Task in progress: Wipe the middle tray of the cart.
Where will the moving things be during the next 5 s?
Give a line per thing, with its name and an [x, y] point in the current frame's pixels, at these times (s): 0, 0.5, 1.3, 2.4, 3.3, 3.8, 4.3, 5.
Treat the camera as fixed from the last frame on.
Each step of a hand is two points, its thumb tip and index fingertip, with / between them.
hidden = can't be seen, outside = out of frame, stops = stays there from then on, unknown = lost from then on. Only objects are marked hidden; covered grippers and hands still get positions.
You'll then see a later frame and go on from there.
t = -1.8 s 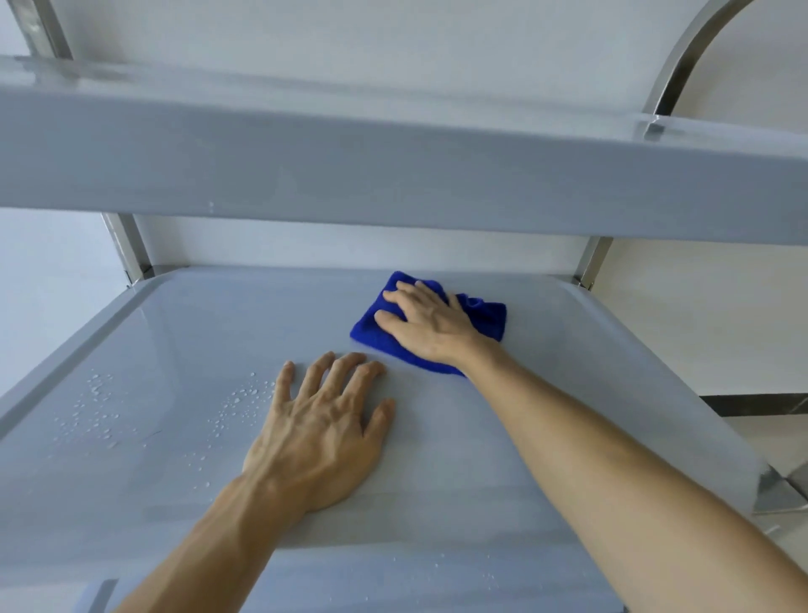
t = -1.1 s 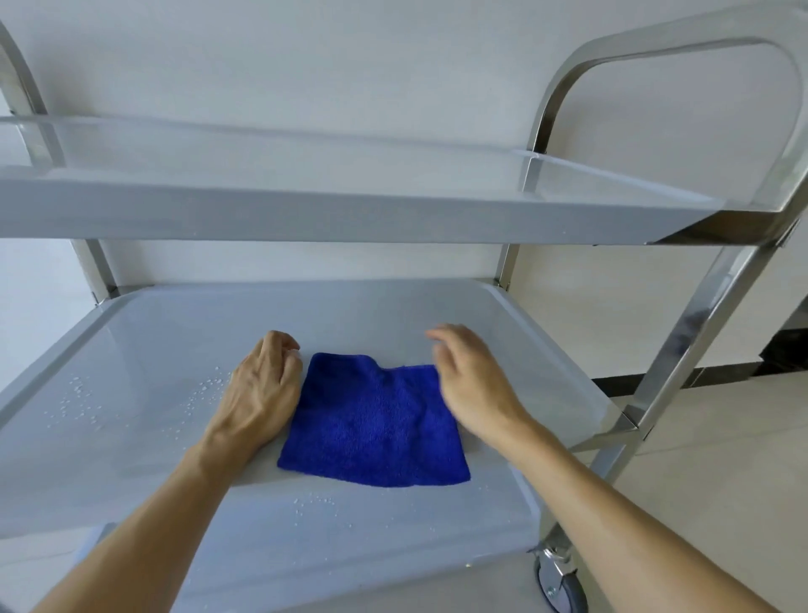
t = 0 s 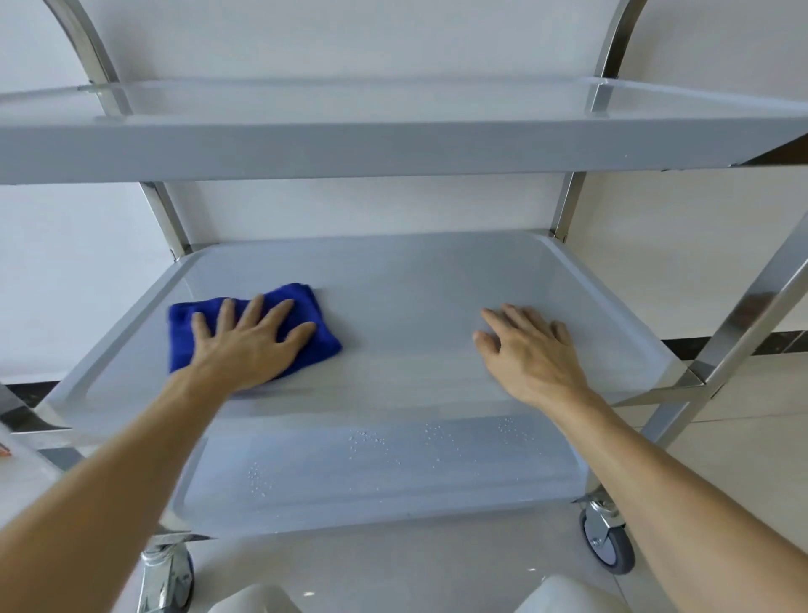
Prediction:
blue cleaning cloth: [250, 334] [313, 335] [352, 294] [248, 318] [194, 315] [266, 259] [198, 290] [127, 409]
left hand: [307, 326]/[288, 305] [354, 340]/[353, 304] [383, 299]/[385, 276] [279, 324]/[290, 298] [233, 303]/[230, 284] [300, 252]/[290, 240] [233, 288]/[235, 274] [167, 425]/[165, 379]
right hand: [484, 333]/[488, 309] [482, 330]/[494, 306] [480, 333]/[493, 307] [480, 329]/[494, 306] [357, 326]/[369, 297] [357, 323]/[371, 290] [357, 324]/[369, 292] [357, 325]/[369, 301]

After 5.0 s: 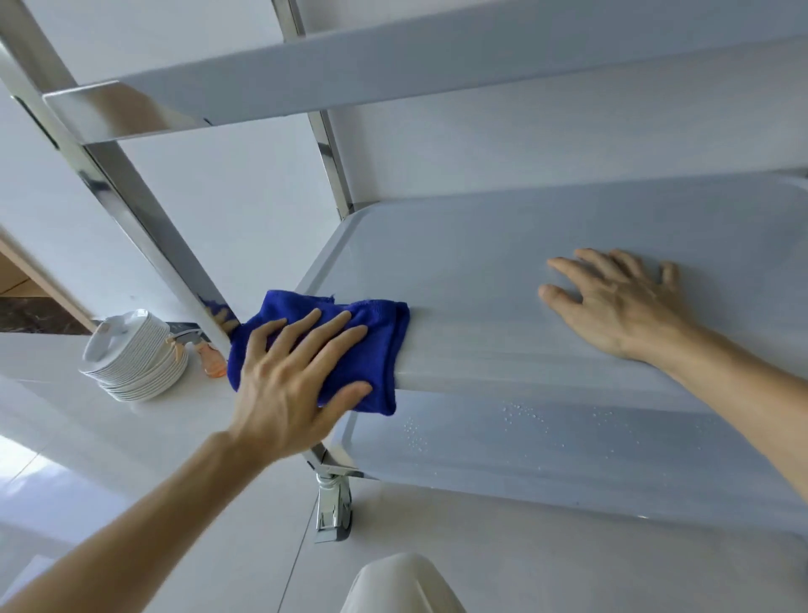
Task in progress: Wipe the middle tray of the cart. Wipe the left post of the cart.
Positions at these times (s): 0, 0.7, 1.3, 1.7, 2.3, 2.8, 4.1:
blue cleaning cloth: [322, 351] [349, 352] [340, 349] [129, 354] [130, 180] [222, 306] [268, 389]
left hand: [364, 372]/[357, 327] [389, 384]/[381, 328] [344, 334]/[359, 345] outside/[83, 287] [134, 160]/[17, 113] [223, 278]/[191, 279] [279, 386]/[257, 369]
right hand: [547, 286]/[554, 260] [551, 287]/[556, 262] [465, 313]/[470, 285] [460, 314]/[464, 285] stops

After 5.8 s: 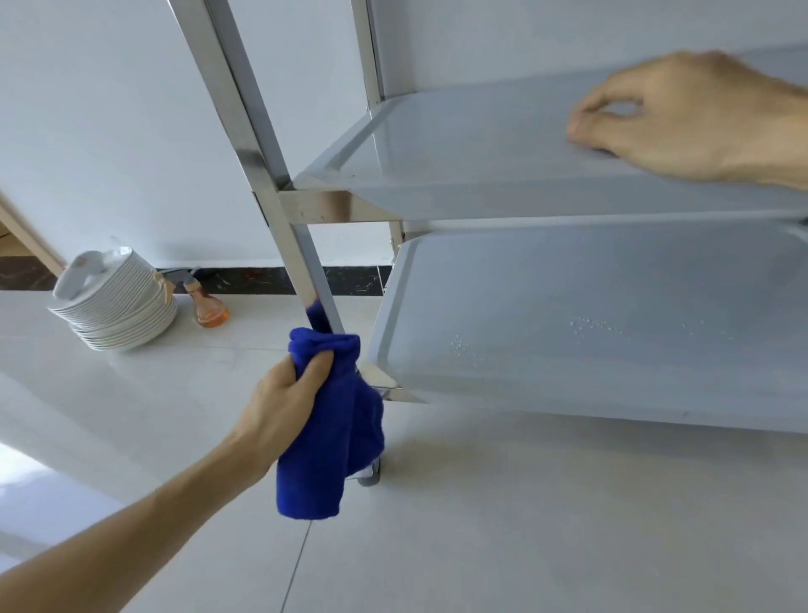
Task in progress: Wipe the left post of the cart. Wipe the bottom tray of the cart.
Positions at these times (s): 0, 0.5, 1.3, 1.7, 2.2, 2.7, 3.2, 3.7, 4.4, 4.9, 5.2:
blue cleaning cloth: [328, 423] [413, 336] [446, 356] [536, 378] [422, 327] [461, 309] [542, 303] [428, 266] [531, 256] [517, 286] [578, 361]
left hand: [328, 349]/[333, 370] [379, 270]/[419, 292] [457, 344]/[451, 321] [558, 391]/[544, 347] [464, 324]/[435, 302] [489, 311]/[484, 291] [587, 312]/[573, 288] [460, 260]/[444, 248] [567, 257]/[554, 242] [553, 288]/[546, 265] [608, 358]/[614, 327]
right hand: [546, 183]/[537, 170] [640, 249]/[606, 256] [575, 362]/[572, 339] [609, 347]/[597, 321] [641, 345]/[644, 314] [639, 343]/[644, 320] [641, 342]/[642, 318] [633, 340]/[643, 332] [637, 332]/[646, 327] [656, 334]/[639, 319] [669, 332]/[647, 317]

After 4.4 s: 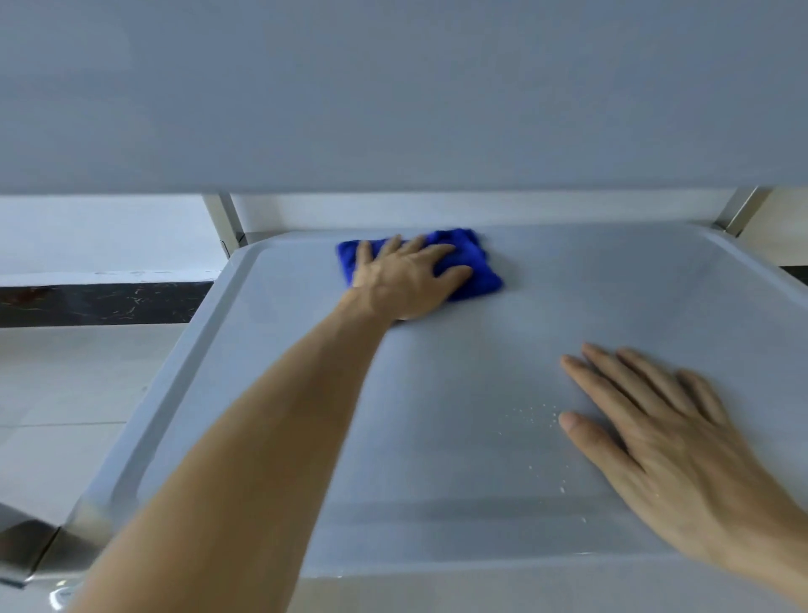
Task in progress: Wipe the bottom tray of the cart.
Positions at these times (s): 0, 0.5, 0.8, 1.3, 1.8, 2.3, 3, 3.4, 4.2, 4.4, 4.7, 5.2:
blue cleaning cloth: [419, 267] [398, 314] [485, 469] [483, 477] [773, 392] [643, 326] [514, 324] [571, 253] [799, 304] outside outside outside
left hand: [466, 270]/[450, 247] [447, 318]/[439, 281] [535, 475]/[537, 397] [319, 373]/[330, 339] [358, 407]/[366, 361] [357, 402]/[366, 359] [363, 407]/[356, 354] [364, 404]/[359, 349] [368, 408]/[356, 360] [377, 406]/[359, 362] [525, 425]/[520, 358] [616, 453]/[608, 394]
right hand: [571, 404]/[574, 375] [595, 399]/[564, 364] [609, 388]/[576, 361] [361, 510]/[363, 413] [649, 348]/[662, 344] [571, 327]/[566, 292] [471, 346]/[452, 308] [504, 236]/[545, 236] [738, 288]/[738, 282] [717, 339]/[713, 307] [744, 535]/[657, 422] outside/[781, 419]

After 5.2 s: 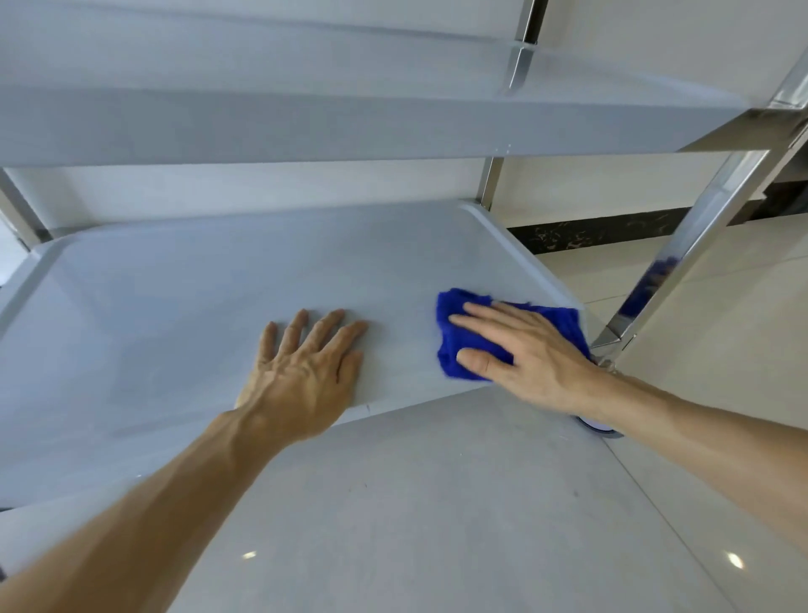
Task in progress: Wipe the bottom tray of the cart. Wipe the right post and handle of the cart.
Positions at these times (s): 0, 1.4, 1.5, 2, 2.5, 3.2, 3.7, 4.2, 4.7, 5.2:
blue cleaning cloth: [508, 336] [505, 350] [474, 358] [258, 414] [249, 409] outside [141, 424] [284, 361] outside outside
left hand: [352, 350]/[359, 316] [157, 369]/[188, 335] [160, 365]/[193, 337] [139, 341]/[168, 316] [284, 449]/[319, 381] [84, 502]/[107, 419] [180, 383]/[181, 379] [253, 289]/[262, 258] [699, 117]/[756, 56] [745, 89]/[737, 45]
right hand: [462, 351]/[453, 312] [494, 391]/[458, 319] [459, 396]/[422, 325] [267, 446]/[276, 362] [444, 347]/[436, 322] [313, 373]/[292, 350] [321, 333]/[317, 326] [300, 345]/[293, 337] outside outside

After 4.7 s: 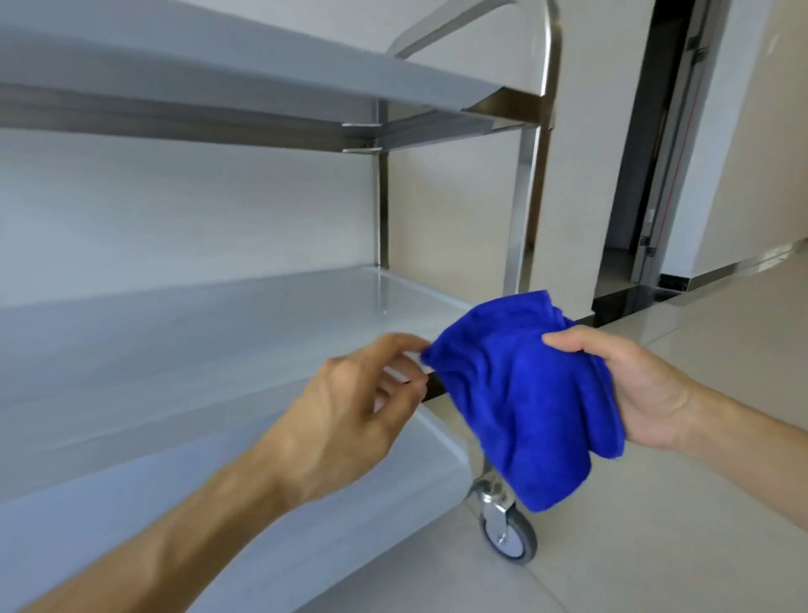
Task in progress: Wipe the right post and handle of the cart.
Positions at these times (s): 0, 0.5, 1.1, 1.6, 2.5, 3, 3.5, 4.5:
blue cleaning cloth: [528, 392] [560, 187] [529, 235] [521, 320] [522, 408] [535, 224] [555, 253] [714, 118]
three-tier steel cart: [189, 360] [189, 360] [189, 360] [189, 360] [189, 360] [257, 342] [258, 350] [207, 396]
left hand: [416, 381]/[431, 353] [472, 326]/[469, 297] [472, 326]/[469, 309] [468, 327]/[466, 310] [465, 319]/[465, 317] [449, 329]/[448, 335] [445, 369]/[448, 369] [498, 209]/[527, 234]
right hand: [542, 351]/[512, 358] [540, 147]/[555, 142] [512, 189]/[546, 193] [506, 304]/[502, 301] [508, 374]/[509, 393] [526, 144]/[532, 183] [567, 141]/[541, 184] outside/[696, 7]

